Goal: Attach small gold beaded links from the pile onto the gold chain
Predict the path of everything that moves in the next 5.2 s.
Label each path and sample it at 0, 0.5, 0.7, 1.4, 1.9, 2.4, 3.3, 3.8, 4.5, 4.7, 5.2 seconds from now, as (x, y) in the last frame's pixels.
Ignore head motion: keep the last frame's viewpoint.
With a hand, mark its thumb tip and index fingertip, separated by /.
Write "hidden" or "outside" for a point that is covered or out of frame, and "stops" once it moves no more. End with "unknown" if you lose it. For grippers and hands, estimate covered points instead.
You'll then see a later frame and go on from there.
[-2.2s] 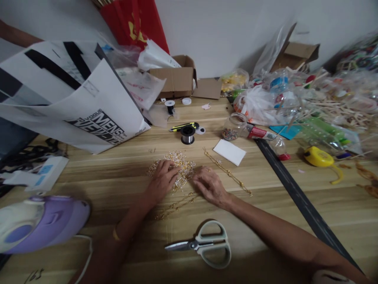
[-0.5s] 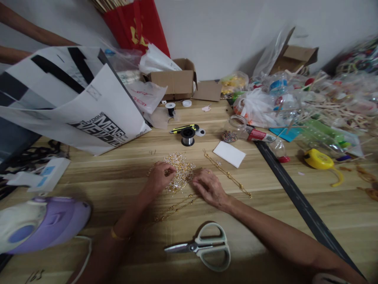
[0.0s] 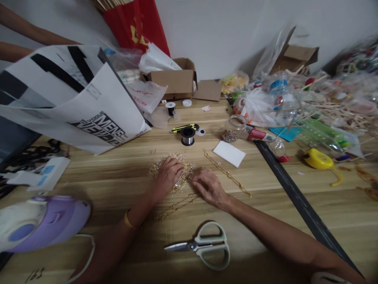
small gold beaded link: hidden hidden hidden hidden hidden hidden (182, 177) (185, 183) stops
left hand: (183, 170)/(185, 171) (180, 170)/(179, 174) (177, 170)/(178, 172) (179, 171)/(179, 175) (179, 169)/(181, 171) (182, 169)/(180, 172) (183, 178)/(182, 179) (185, 184)/(185, 183) (187, 186)/(186, 184) (187, 186)/(187, 183) (186, 185)/(188, 187)
right hand: (195, 183)/(193, 185) (195, 183)/(194, 185) (195, 183)/(194, 185) (195, 183)/(194, 185) (195, 183)/(194, 185) (196, 182)/(194, 184) (202, 169)/(203, 171) (195, 184)/(195, 186) (193, 188)/(192, 190) stops

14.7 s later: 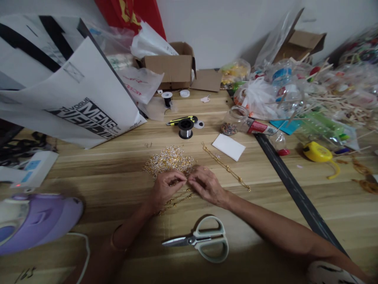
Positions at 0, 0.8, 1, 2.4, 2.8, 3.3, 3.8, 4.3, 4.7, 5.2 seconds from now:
left hand: (185, 182)/(187, 182) (186, 182)/(185, 180) (186, 182)/(185, 180) (184, 179)/(185, 177) (184, 179)/(185, 177) (183, 179)/(185, 178) (183, 179)/(185, 178) (170, 165)/(171, 163) (175, 166)/(177, 165) (174, 165)/(176, 169)

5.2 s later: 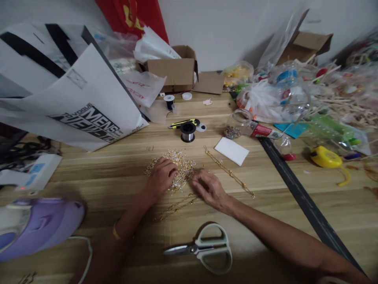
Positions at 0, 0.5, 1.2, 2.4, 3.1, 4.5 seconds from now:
small gold beaded link: hidden hidden (179, 164) (189, 184) stops
left hand: (176, 170)/(177, 173) (183, 169)/(183, 171) (179, 165)/(179, 167) (189, 186)/(187, 184) stops

